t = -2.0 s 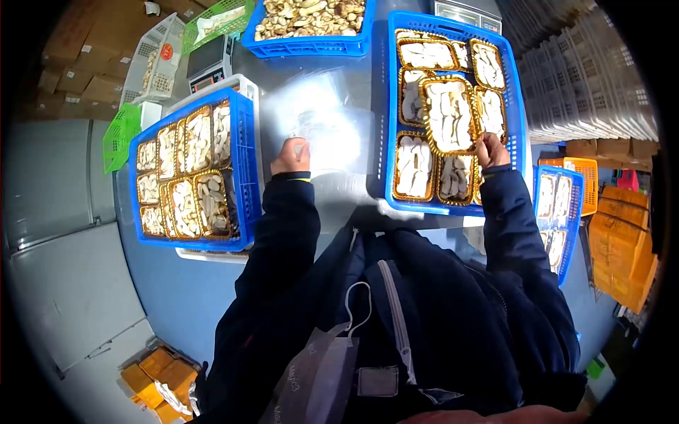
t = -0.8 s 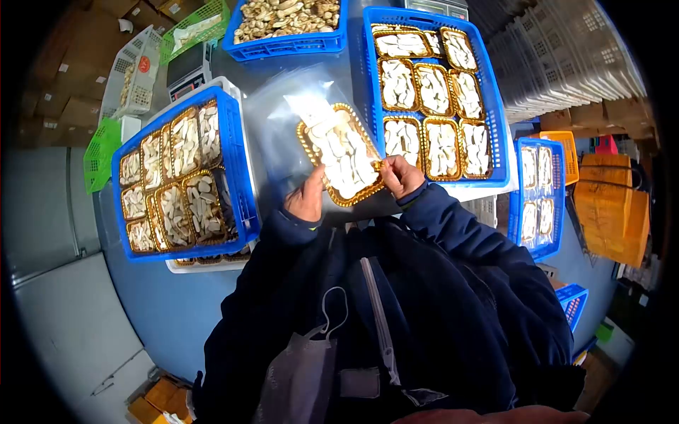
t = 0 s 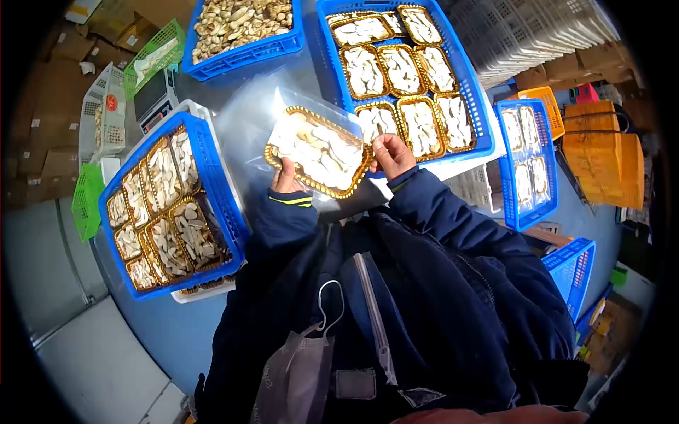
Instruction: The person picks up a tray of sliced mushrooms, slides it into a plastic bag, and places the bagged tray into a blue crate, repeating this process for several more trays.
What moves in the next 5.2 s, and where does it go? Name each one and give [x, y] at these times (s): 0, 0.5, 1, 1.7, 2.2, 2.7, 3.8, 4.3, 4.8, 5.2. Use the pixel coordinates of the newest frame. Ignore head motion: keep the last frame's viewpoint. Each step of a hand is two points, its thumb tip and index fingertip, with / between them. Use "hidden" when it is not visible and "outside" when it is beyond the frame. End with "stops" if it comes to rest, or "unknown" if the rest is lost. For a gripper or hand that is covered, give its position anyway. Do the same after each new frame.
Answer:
gold tray of sliced mushrooms: [318, 152] [328, 146] [343, 144] [349, 136] [399, 115] [483, 121] [515, 128] stops
clear plastic bag: [310, 138] [318, 139] [328, 138] [350, 132] [407, 118] [488, 125] [515, 131] stops
left hand: [285, 157]/[298, 135] [295, 158]/[308, 135] [309, 164]/[312, 140] [350, 164]/[347, 137] [450, 139]/[445, 118] [511, 142]/[509, 132] [465, 123]/[468, 121] [342, 176]/[345, 167] [280, 211]/[278, 204] [287, 172]/[284, 169]
right hand: [377, 144]/[372, 145] [368, 156]/[369, 155] [372, 152]/[380, 154] [399, 151]/[405, 158] [480, 131]/[490, 120] [532, 146]/[527, 144] [524, 153]/[520, 157] [371, 140]/[361, 124] [295, 168]/[289, 162] [300, 171]/[300, 161]

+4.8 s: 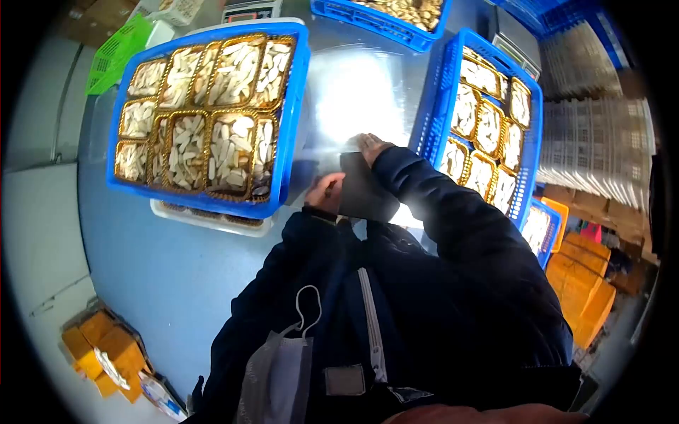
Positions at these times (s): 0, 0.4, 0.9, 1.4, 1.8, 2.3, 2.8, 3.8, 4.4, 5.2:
gold tray of sliced mushrooms: [480, 76] [480, 76] [480, 76] [480, 76] [482, 77] [497, 112] [404, 195] [422, 154] [422, 149] [421, 138]
clear plastic bag: [355, 101] [359, 101] [380, 101] [385, 115] [388, 109] [388, 112] [394, 122] [410, 117] stops
left hand: [338, 183]/[340, 175] [363, 151]/[360, 146] [348, 144]/[339, 129] [362, 137]/[362, 128] [366, 135]/[365, 125] [373, 114]/[368, 108] [380, 134]/[376, 124] [382, 168]/[383, 140] [399, 132]/[411, 122] [418, 153]/[423, 145]
right hand: [364, 150]/[359, 141] [368, 156]/[370, 147] [411, 148]/[410, 143] [464, 79]/[456, 80] [469, 84]/[469, 89] [506, 143]/[510, 141] [438, 218]/[437, 215] [448, 185]/[452, 185] [447, 182]/[449, 166] [450, 171]/[449, 171]

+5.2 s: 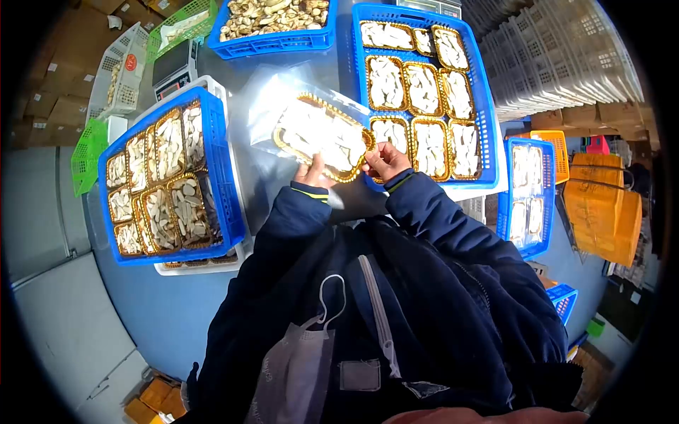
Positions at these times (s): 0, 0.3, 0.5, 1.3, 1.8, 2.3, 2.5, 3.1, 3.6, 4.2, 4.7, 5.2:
gold tray of sliced mushrooms: [324, 137] [330, 137] [336, 130] [357, 160] [362, 171] [381, 177] [409, 180] [542, 172] [537, 222] stops
clear plastic bag: [310, 125] [317, 127] [326, 120] [358, 158] [366, 172] [388, 180] [414, 184] [543, 174] [537, 224] stops
left hand: [316, 155]/[326, 143] [328, 163]/[335, 155] [329, 163]/[338, 169] [251, 157]/[288, 129] unknown
right hand: [369, 154]/[370, 155] [376, 151]/[377, 153] [382, 149]/[382, 152] [410, 154]/[409, 153] [412, 162]/[413, 168] [435, 176]/[452, 159] [456, 182]/[461, 159] [551, 199]/[548, 197] [538, 244]/[536, 241] [534, 242]/[536, 248] [517, 129]/[513, 124] [296, 156]/[285, 145]

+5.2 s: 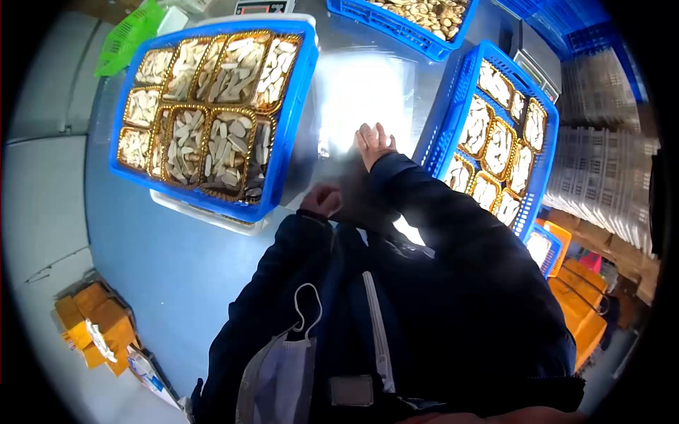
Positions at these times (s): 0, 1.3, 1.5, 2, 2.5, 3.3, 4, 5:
gold tray of sliced mushrooms: [535, 125] [535, 125] [535, 125] [535, 125] [526, 122] [543, 166] [372, 212] [415, 195]
clear plastic bag: [366, 104] [390, 119] [396, 117] [390, 131] [389, 137] [379, 127] [398, 133] [411, 125]
left hand: [337, 194]/[337, 188] [348, 166]/[355, 154] [349, 152]/[345, 138] [361, 141]/[360, 136] [359, 151]/[362, 141] [358, 109]/[354, 100] [363, 154]/[369, 136] [380, 178]/[411, 161]
right hand: [366, 149]/[359, 131] [387, 185]/[390, 174] [417, 190]/[420, 169] [538, 151]/[535, 156] [521, 145]/[520, 148] [548, 205]/[542, 203] [422, 239]/[415, 240] [437, 232]/[431, 229]

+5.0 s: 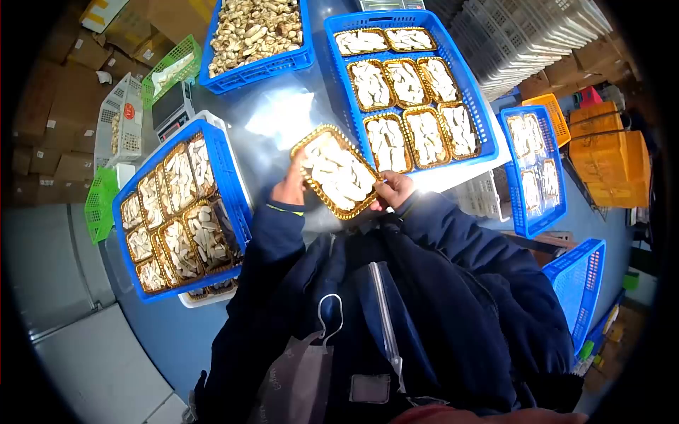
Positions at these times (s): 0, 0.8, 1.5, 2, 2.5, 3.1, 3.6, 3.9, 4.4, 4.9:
gold tray of sliced mushrooms: [336, 172] [335, 145] [345, 159] [357, 152] [368, 150] [360, 159] [387, 156] [495, 121] [543, 138] [536, 131]
clear plastic bag: [297, 129] [329, 134] [339, 156] [354, 150] [369, 148] [366, 159] [394, 159] [498, 124] [544, 141] [537, 134]
left hand: [300, 181]/[305, 152] [308, 163]/[318, 159] [295, 155]/[285, 134] [320, 156]/[302, 136] [327, 154]/[335, 142] [327, 166]/[330, 152] [351, 157]/[364, 140] [378, 129]/[377, 120] [413, 114]/[401, 109] [431, 104]/[419, 100]
right hand: [377, 184]/[373, 186] [381, 164]/[380, 163] [390, 161]/[389, 156] [398, 163]/[401, 166] [420, 158]/[416, 144] [411, 164]/[421, 149] [437, 155]/[427, 155] [522, 150]/[517, 147] [545, 164]/[551, 160] [546, 151]/[545, 151]

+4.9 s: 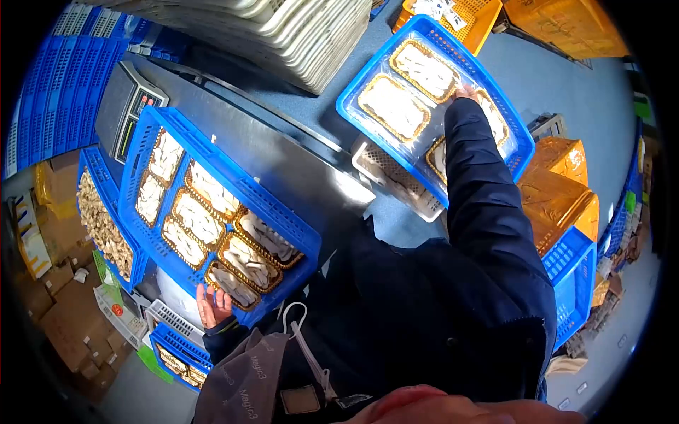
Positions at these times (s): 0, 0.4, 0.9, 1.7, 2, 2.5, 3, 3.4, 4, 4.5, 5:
clear plastic bag: hidden hidden [189, 293] [189, 293] [190, 297] [186, 312] [186, 320] [188, 325] [213, 331] stops
left hand: [200, 303]/[199, 286] [198, 300]/[196, 283] [206, 318]/[208, 310] [233, 348]/[233, 343] [221, 336]/[216, 331] [204, 336]/[208, 334] [209, 360]/[209, 364] [217, 357]/[210, 354] [211, 363]/[207, 357] [213, 358]/[209, 351] [211, 356]/[207, 349]
right hand: [461, 86]/[461, 84] [460, 91]/[471, 92] [302, 151]/[304, 158] [212, 319]/[203, 316] [210, 319]/[201, 316] [208, 334]/[199, 331] [214, 343]/[211, 339] [225, 359]/[218, 353] [244, 294]/[252, 289] [262, 288]/[273, 278] [253, 282]/[254, 273]

